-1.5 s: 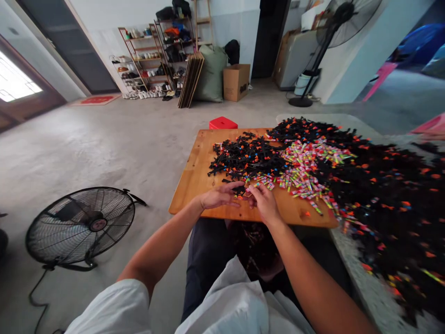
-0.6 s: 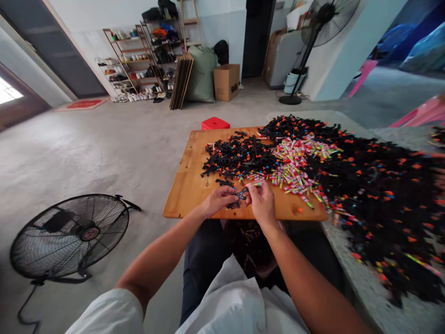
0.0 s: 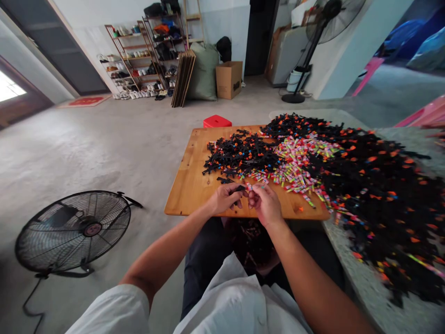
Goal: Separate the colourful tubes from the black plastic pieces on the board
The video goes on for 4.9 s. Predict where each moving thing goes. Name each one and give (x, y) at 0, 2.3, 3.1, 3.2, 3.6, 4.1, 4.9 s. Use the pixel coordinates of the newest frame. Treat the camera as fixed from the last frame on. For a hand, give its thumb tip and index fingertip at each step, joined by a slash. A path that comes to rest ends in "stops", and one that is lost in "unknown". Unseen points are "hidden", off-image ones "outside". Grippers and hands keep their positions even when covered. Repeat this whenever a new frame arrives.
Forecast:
colourful tube: hidden (243, 191) (242, 192) (243, 193) (243, 195) (236, 203) hidden
left hand: (244, 193)/(248, 193) (232, 177)/(228, 181) (230, 172)/(230, 171) (232, 172)/(232, 171) (233, 170)/(233, 173) (230, 175)/(232, 176) (229, 180)/(228, 174)
right hand: (253, 186)/(254, 188) (241, 190)/(243, 192) (242, 194)/(241, 192) (242, 194)/(241, 193) (242, 197)/(242, 195) (235, 204)/(236, 203) (266, 188)/(262, 183)

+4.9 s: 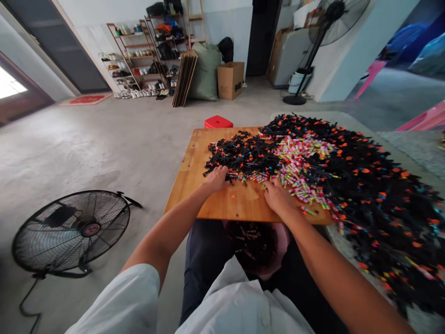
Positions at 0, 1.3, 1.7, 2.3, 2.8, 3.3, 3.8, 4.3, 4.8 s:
black plastic toy gun: (227, 176) (240, 181) (241, 183) (243, 196) hidden hidden hidden hidden hidden
colourful tube: (265, 187) (251, 197) (250, 198) (258, 207) hidden hidden hidden hidden hidden
black plastic toy gun: hidden hidden hidden hidden (212, 171) (223, 185) (227, 185) (239, 187) (236, 184)
colourful tube: hidden hidden hidden hidden (262, 187) (261, 194) (257, 199) (248, 196) (248, 199)
left hand: (230, 182)/(230, 175) (239, 168)/(236, 169) (237, 170)/(234, 171) (226, 176)/(228, 178) (216, 176)/(213, 172) (226, 179)/(224, 181) (228, 175)/(226, 182) (243, 177)/(237, 182) (242, 180)/(238, 185)
right hand: (268, 190)/(264, 185) (251, 201)/(250, 193) (251, 202)/(250, 194) (260, 213)/(256, 208) (264, 189)/(262, 186) (263, 195)/(260, 194) (257, 196)/(257, 196) (250, 198)/(249, 193) (248, 202)/(247, 197)

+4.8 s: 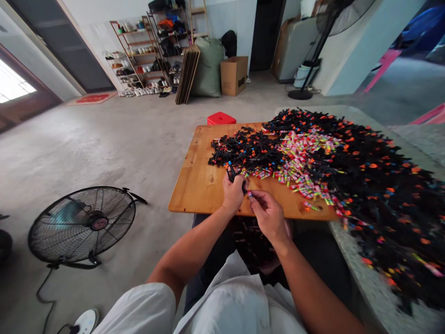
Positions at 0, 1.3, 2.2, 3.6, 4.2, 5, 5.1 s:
black plastic toy gun: hidden (247, 172) (249, 177) (249, 188) hidden hidden hidden
colourful tube: hidden (262, 182) (261, 190) (262, 204) (278, 238) hidden hidden
left hand: (244, 176)/(240, 181) (252, 178)/(247, 181) (256, 180)/(260, 180) (261, 197)/(262, 199) (235, 175)/(235, 180) (228, 180)/(229, 172) (231, 187)/(234, 180)
right hand: (250, 198)/(249, 193) (267, 187)/(264, 183) (262, 192)/(261, 189) (266, 208)/(262, 203) (280, 236)/(275, 236) (266, 193)/(265, 195) (261, 191)/(261, 194)

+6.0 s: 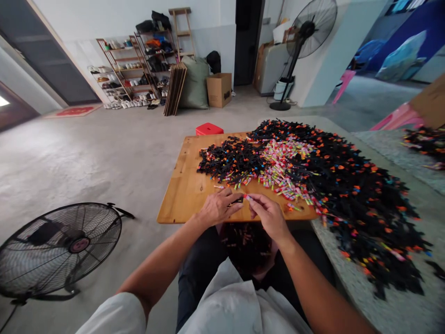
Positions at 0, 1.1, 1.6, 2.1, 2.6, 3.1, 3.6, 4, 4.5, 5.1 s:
black plastic toy gun: (237, 200) (238, 213) hidden hidden hidden hidden hidden hidden hidden hidden
colourful tube: (249, 198) (249, 213) hidden hidden hidden hidden hidden hidden hidden hidden
black plastic toy gun: hidden hidden (229, 176) (233, 180) (226, 186) (229, 195) (232, 199) (235, 235) hidden hidden
colourful tube: hidden hidden (237, 185) (239, 185) (241, 185) (241, 193) (246, 198) (252, 227) hidden hidden
black plastic toy gun: hidden hidden hidden hidden hidden hidden hidden hidden (223, 173) (222, 182)
left hand: (243, 206)/(243, 197) (244, 217)/(246, 208) (231, 182)/(233, 179) (236, 187)/(237, 181) (233, 193)/(234, 187) (239, 198)/(239, 198) (238, 204)/(234, 208) (239, 224)/(241, 216) (227, 178)/(222, 170) (226, 177)/(224, 181)
right hand: (251, 200)/(247, 197) (249, 214)/(245, 214) (239, 189)/(240, 193) unknown

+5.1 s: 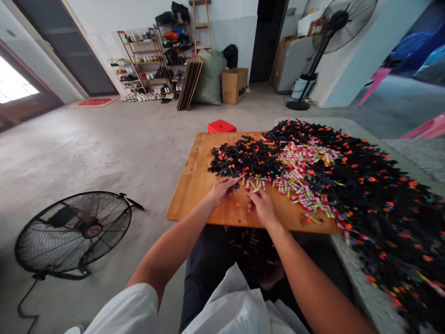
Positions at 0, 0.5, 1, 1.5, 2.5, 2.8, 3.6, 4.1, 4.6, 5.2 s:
black plastic toy gun: (234, 184) (249, 186) (247, 185) (247, 186) (246, 188) (247, 190) (241, 188) hidden hidden hidden
colourful tube: (249, 193) (262, 197) (262, 197) (262, 199) (260, 199) (261, 198) (259, 195) hidden hidden hidden
black plastic toy gun: hidden hidden hidden hidden hidden hidden hidden hidden (227, 178) (241, 186)
left hand: (239, 179)/(236, 183) (254, 182)/(254, 187) (252, 182)/(251, 187) (252, 184)/(250, 187) (253, 189)/(251, 191) (254, 189)/(253, 190) (257, 191)/(251, 191) (225, 179)/(222, 179) (231, 188)/(231, 183) (247, 191)/(247, 193)
right hand: (248, 192)/(248, 195) (257, 197)/(258, 194) (258, 195)/(256, 195) (257, 195)/(255, 198) (256, 196)/(255, 199) (256, 196)/(255, 197) (260, 193)/(261, 196) (264, 213)/(266, 219) (247, 187)/(246, 185) (252, 185)/(253, 187)

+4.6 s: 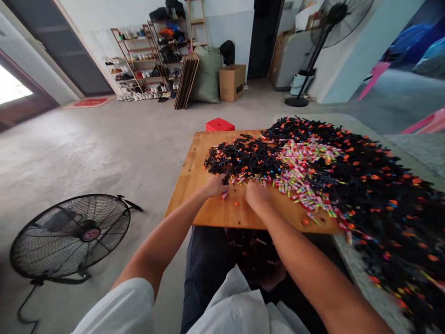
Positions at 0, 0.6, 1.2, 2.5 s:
black plastic toy gun: (225, 179) (239, 188) (244, 194) hidden
colourful tube: (247, 183) (253, 183) (258, 195) hidden
left hand: (230, 189)/(230, 184) (246, 193)/(246, 194) (253, 199)/(257, 198) (249, 177)/(248, 171)
right hand: (246, 187)/(245, 185) (252, 186)/(253, 188) (260, 195)/(263, 195) (253, 185)/(255, 183)

